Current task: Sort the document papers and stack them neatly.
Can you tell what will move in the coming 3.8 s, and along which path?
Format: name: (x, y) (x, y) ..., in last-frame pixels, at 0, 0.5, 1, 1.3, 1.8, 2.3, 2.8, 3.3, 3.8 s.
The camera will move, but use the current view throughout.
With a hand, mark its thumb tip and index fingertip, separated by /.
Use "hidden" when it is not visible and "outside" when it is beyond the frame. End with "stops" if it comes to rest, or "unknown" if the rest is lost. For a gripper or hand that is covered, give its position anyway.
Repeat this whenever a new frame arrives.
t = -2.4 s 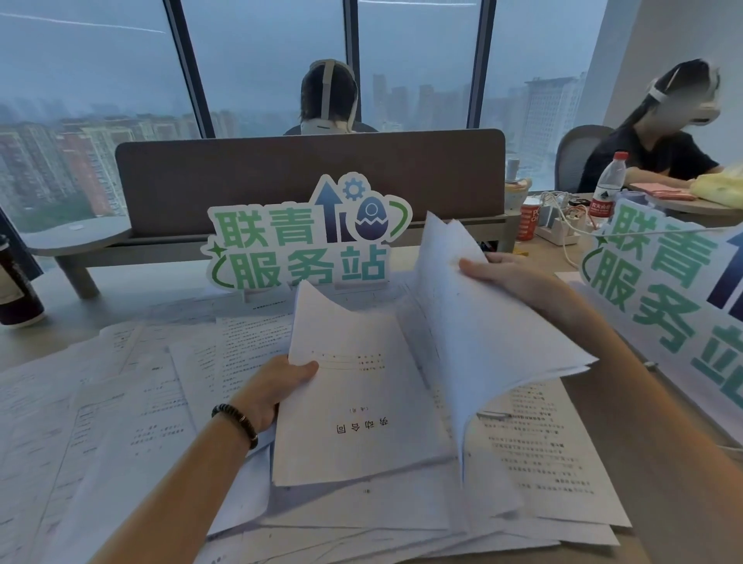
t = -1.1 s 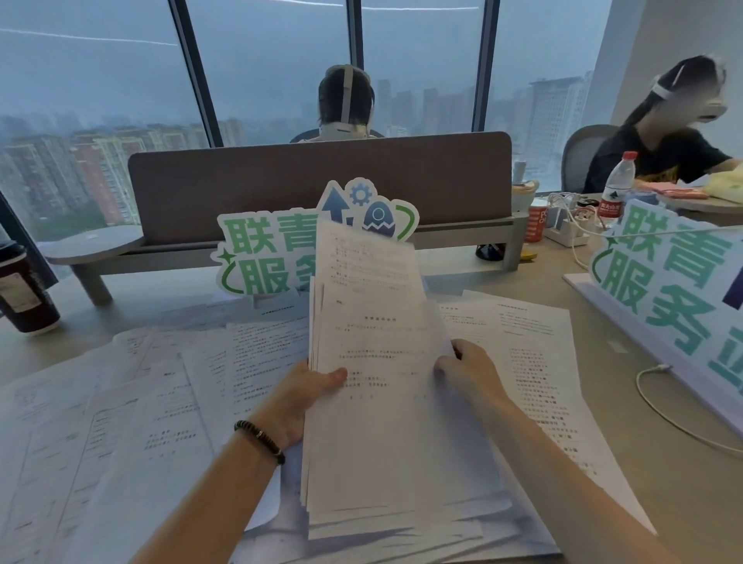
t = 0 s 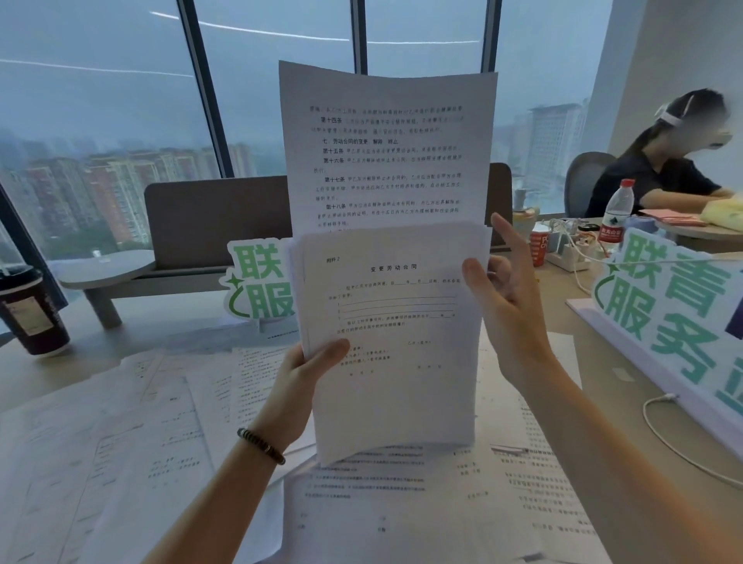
left hand: (351, 346)/(359, 329) (342, 345)/(359, 320) (345, 346)/(366, 325) (341, 339)/(364, 320) (340, 335)/(362, 318) (361, 360)/(366, 336) (344, 350)/(361, 326) (357, 360)/(362, 339) (354, 355)/(358, 338)
right hand: (465, 256)/(491, 219) (482, 208)/(474, 204) (472, 215)/(486, 225) (477, 201)/(479, 217) (474, 219)/(488, 149) (453, 218)/(451, 181) (463, 221)/(445, 202) (449, 233)/(443, 213) (440, 266)/(472, 220)

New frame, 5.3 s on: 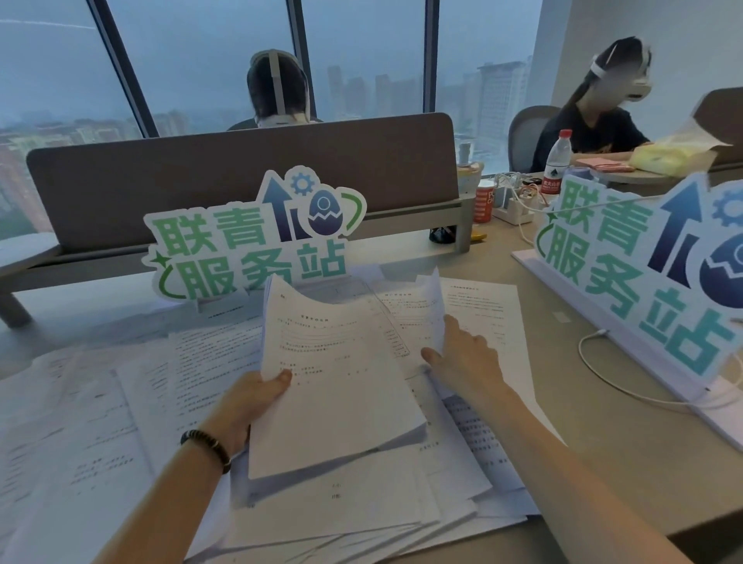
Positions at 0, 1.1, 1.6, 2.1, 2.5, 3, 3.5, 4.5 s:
thick stack of printed documents: (331, 381) (342, 380) (346, 371) (346, 376) (345, 374) (344, 374) (335, 403) (334, 294)
sheaf of printed forms: (416, 326) (445, 338) (448, 318) (455, 330) (459, 305) (442, 261) (370, 264) hidden
left hand: (292, 373)/(297, 388) (302, 372)/(309, 385) (309, 359)/(314, 373) (310, 364)/(315, 377) (310, 364)/(315, 377) (306, 364)/(312, 368) (273, 354)/(283, 361) (276, 315)/(287, 316)
right hand: (426, 347)/(444, 326) (473, 341)/(484, 348) (481, 329)/(492, 329) (502, 334)/(505, 331) (489, 292)/(489, 297) (438, 205)/(444, 202) (402, 185)/(418, 168) (389, 304)/(388, 272)

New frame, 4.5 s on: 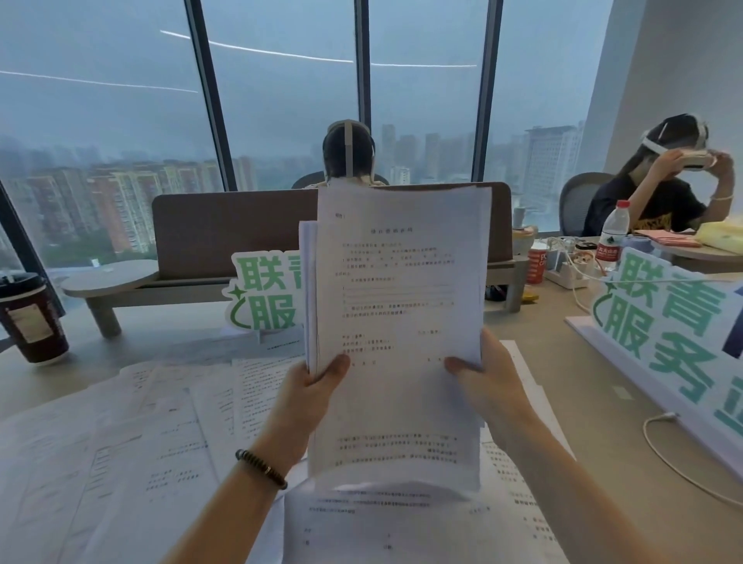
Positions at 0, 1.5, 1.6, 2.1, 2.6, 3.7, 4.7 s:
thick stack of printed documents: (397, 343) (386, 363) (385, 361) (387, 354) (375, 385) (369, 429) (296, 430)
few densely printed sheets: (517, 430) (517, 430) (517, 430) (517, 430) (517, 430) (537, 450) (429, 351)
left hand: (344, 357)/(353, 359) (348, 386)/(359, 370) (353, 383)/(360, 369) (353, 378)/(356, 364) (341, 382)/(348, 389) (340, 414)/(339, 426) (272, 418)/(276, 424)
right hand: (447, 358)/(448, 328) (445, 276)/(438, 245) (443, 278)/(436, 235) (439, 362)/(441, 343) (451, 367)/(451, 377) (514, 406)/(516, 394) (473, 305)/(476, 306)

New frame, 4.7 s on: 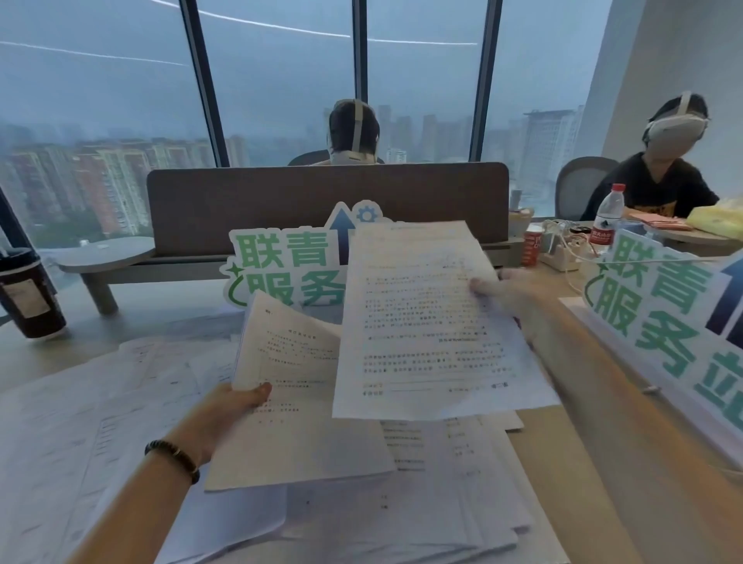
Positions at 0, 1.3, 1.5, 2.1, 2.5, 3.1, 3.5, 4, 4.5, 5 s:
thick stack of printed documents: (296, 401) (311, 401) (322, 411) (297, 417) (390, 384) (376, 309) (376, 324) (378, 333) (382, 338) (382, 338)
few densely printed sheets: (427, 323) (432, 388) (442, 381) (413, 351) hidden hidden hidden hidden hidden hidden
left hand: (273, 389)/(277, 395) (289, 384)/(295, 396) (304, 393)/(310, 404) (312, 380)/(317, 391) (341, 366)/(348, 361) (333, 342)/(341, 335) (342, 359)/(348, 347) (349, 360)/(349, 345) (337, 362)/(349, 343) (340, 360)/(349, 349)
right hand: (470, 281)/(473, 283) (473, 369)/(475, 363) (473, 342)/(475, 346) (445, 281)/(443, 274) (446, 347)/(442, 363) (436, 319)/(433, 311) (421, 344)/(433, 310) (433, 244)/(452, 161) (446, 242)/(428, 208) (430, 302)/(460, 258)

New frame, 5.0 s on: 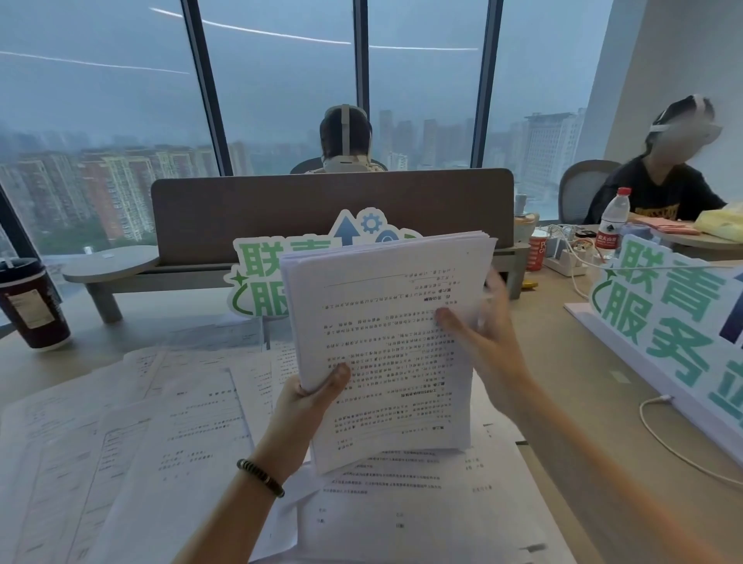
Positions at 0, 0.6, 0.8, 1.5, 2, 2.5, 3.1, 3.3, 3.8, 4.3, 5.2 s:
thick stack of printed documents: (389, 349) (380, 361) (347, 401) (348, 417) (344, 417) (345, 417) (343, 413) (345, 413) (337, 408) (290, 423) (387, 422)
loose bunch of printed pages: hidden hidden (484, 461) (485, 458) (491, 451) (490, 442) (474, 411) (471, 386) (442, 324) (418, 405) hidden
left hand: (347, 372)/(355, 361) (336, 352)/(345, 365) (314, 385)/(320, 398) (315, 402)/(316, 418) (310, 403)/(313, 414) (311, 404)/(315, 413) (312, 403)/(314, 415) (312, 400)/(314, 413) (312, 388)/(318, 400) (293, 376)/(302, 380) (323, 378)/(336, 390)
right hand: (438, 312)/(468, 267) (427, 347)/(434, 322) (448, 376)/(464, 374) (465, 404)/(480, 376) (481, 391)/(488, 360) (474, 402)/(474, 383) (432, 350)/(440, 350) (426, 318)/(429, 322) (430, 249)/(418, 257) (445, 356)/(455, 352) (451, 374)/(458, 367)

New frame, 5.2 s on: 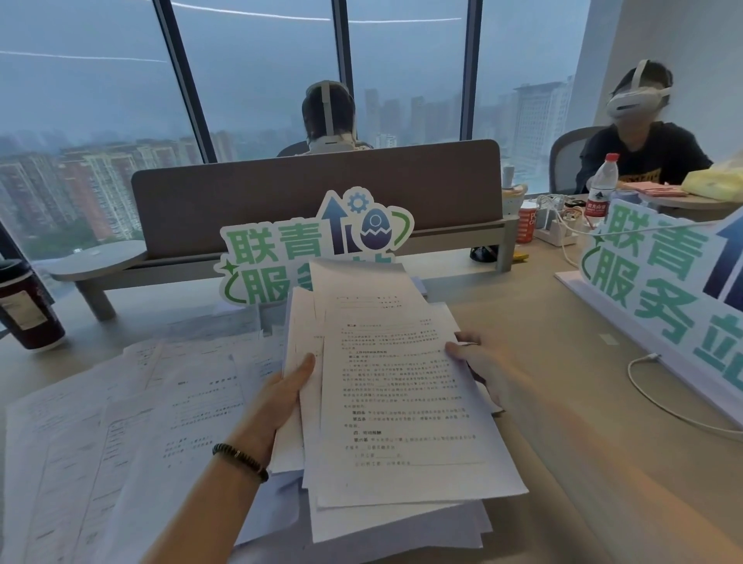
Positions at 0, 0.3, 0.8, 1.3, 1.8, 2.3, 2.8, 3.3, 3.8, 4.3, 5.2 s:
thick stack of printed documents: (383, 395) (391, 406) (394, 406) (385, 394) (388, 393) (387, 399) (388, 396) (387, 379) (383, 364) (367, 309) (364, 320)
left hand: (317, 358)/(331, 368) (332, 370)/(337, 368) (326, 368)/(333, 370) (318, 363)/(330, 370) (312, 357)/(327, 370) (314, 356)/(330, 366) (324, 356)/(336, 362) (324, 349)/(336, 351) (338, 360)/(341, 352) (329, 346)/(332, 331) (339, 347)/(336, 333)
right hand: (443, 346)/(450, 339) (445, 356)/(452, 362) (443, 349)/(451, 342) (447, 348)/(448, 348) (447, 344)/(452, 360) (438, 354)/(443, 374) (435, 356)/(442, 350) (443, 344)/(446, 341) (430, 335)/(438, 321) (420, 300)/(422, 283) (416, 296)/(436, 259)

